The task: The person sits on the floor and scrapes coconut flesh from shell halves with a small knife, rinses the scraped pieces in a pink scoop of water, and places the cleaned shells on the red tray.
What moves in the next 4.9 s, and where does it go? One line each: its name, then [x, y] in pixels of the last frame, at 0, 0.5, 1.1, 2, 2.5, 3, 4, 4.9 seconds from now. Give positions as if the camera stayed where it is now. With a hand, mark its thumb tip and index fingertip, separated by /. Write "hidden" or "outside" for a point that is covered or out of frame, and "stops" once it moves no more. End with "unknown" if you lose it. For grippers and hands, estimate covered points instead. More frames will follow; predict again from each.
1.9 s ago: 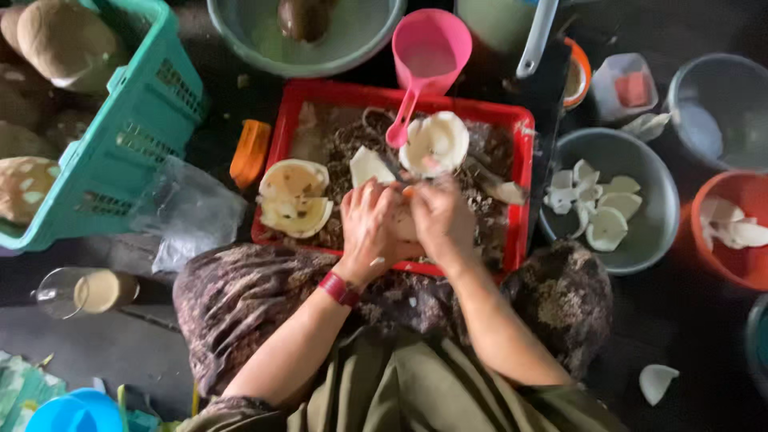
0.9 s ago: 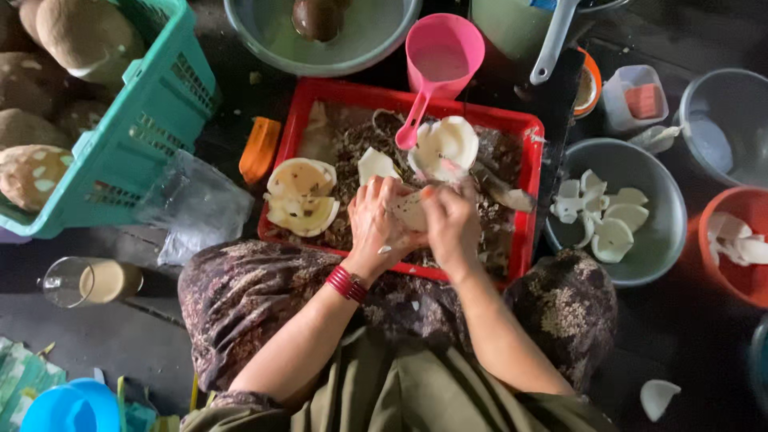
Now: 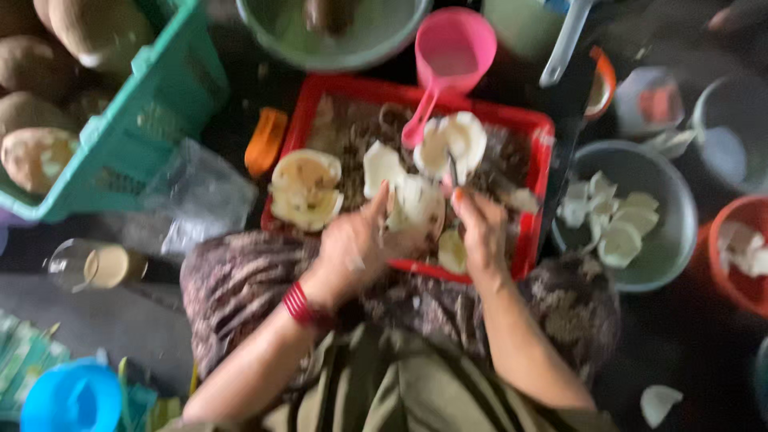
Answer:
small dark-handled knife: [454, 175] [450, 167] [456, 169] [467, 172] [599, 156] [513, 156] [436, 170] hidden
broad speckled coconut flesh piece: hidden hidden hidden [440, 219] [542, 142] [521, 139] stops
angular white coconut flesh piece: [382, 167] [382, 167] [382, 167] [382, 167] [391, 169] [397, 153] hidden hidden
left hand: [417, 254]/[380, 181] [436, 222]/[398, 165] [444, 224]/[414, 177] [457, 243]/[427, 211] [405, 180]/[385, 158] [383, 184]/[395, 167] [404, 223]/[367, 155] [434, 226]/[413, 170]
right hand: [465, 195]/[450, 185] [461, 196]/[448, 190] [431, 193]/[430, 178] [477, 200]/[455, 182] [548, 170]/[565, 151] [492, 181]/[495, 161] [435, 188]/[434, 173] [443, 181]/[433, 166]

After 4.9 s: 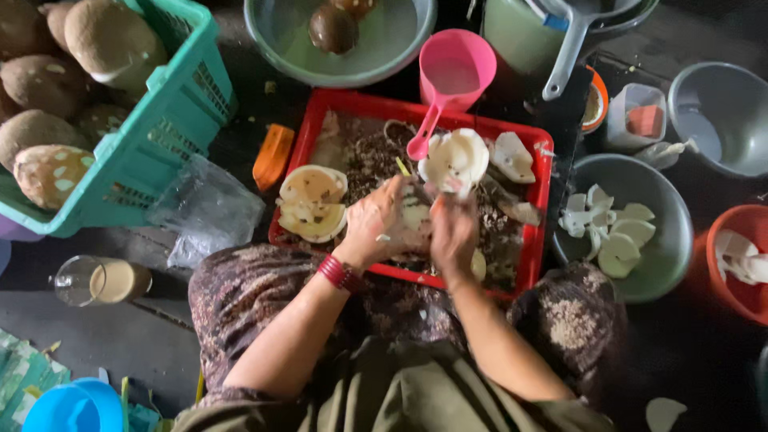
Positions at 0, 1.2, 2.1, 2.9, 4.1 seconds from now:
small dark-handled knife: hidden [397, 208] [444, 185] [437, 179] hidden
brown coconut half with white flesh: [412, 221] [408, 230] [426, 219] [429, 229] [426, 227]
left hand: [432, 240]/[411, 186] [435, 233]/[416, 193] [441, 248]/[422, 193] [443, 251]/[422, 198] [445, 254]/[428, 198]
right hand: [441, 196]/[431, 182] [430, 217]/[434, 214] [437, 195]/[433, 191] [439, 200]/[438, 191] [448, 188]/[444, 178]

